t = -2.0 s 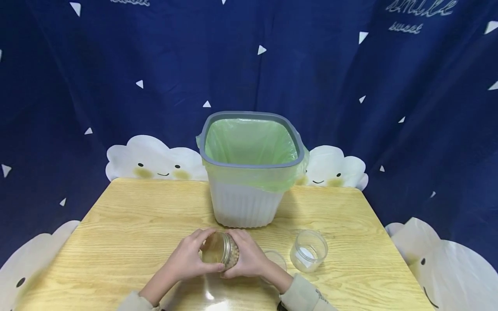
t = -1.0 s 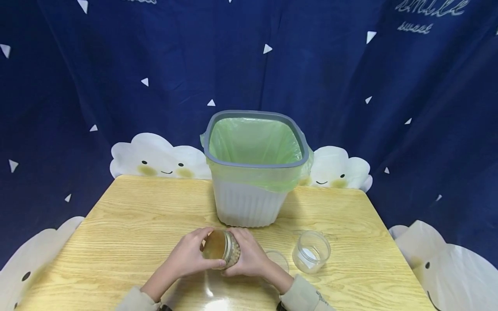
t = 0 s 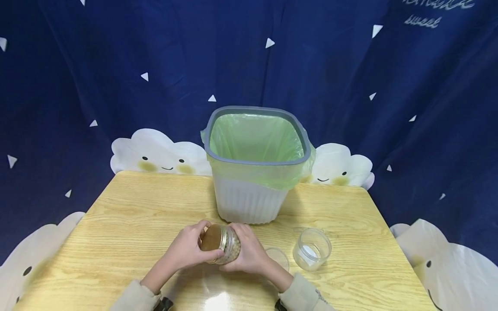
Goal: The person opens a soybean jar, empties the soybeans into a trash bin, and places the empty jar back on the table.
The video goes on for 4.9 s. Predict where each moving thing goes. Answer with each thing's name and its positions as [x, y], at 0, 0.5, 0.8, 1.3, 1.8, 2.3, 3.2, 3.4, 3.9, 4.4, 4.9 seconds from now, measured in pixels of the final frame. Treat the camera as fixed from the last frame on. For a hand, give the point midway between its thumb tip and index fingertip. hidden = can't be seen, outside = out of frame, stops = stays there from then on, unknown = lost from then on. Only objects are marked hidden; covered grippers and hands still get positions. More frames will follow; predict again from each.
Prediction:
clear plastic soybean jar: [230, 244] [232, 239] [237, 236] [249, 234] [261, 229] [274, 225] [295, 213] [304, 201] [329, 169] [330, 128] [315, 112]
round metal jar lid: [212, 240] [200, 234] [193, 236] [191, 247] [188, 253] stops
left hand: [222, 241] [209, 232] [202, 233] [195, 244] [191, 246] [197, 206] [209, 140] [214, 136] [218, 141] stops
right hand: [225, 247] [232, 240] [238, 237] [250, 235] [260, 229] [273, 226] [295, 213] [304, 203] [325, 169] [326, 126] [314, 107]

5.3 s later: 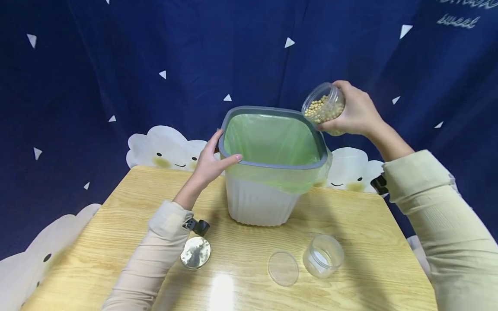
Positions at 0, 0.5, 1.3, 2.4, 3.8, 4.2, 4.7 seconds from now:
clear plastic soybean jar: [326, 108] [324, 105] [325, 104] [315, 106] [310, 111] [311, 114] [314, 116]
right hand: [327, 107] [325, 107] [329, 105] [320, 107] [312, 109] [314, 114] [318, 117]

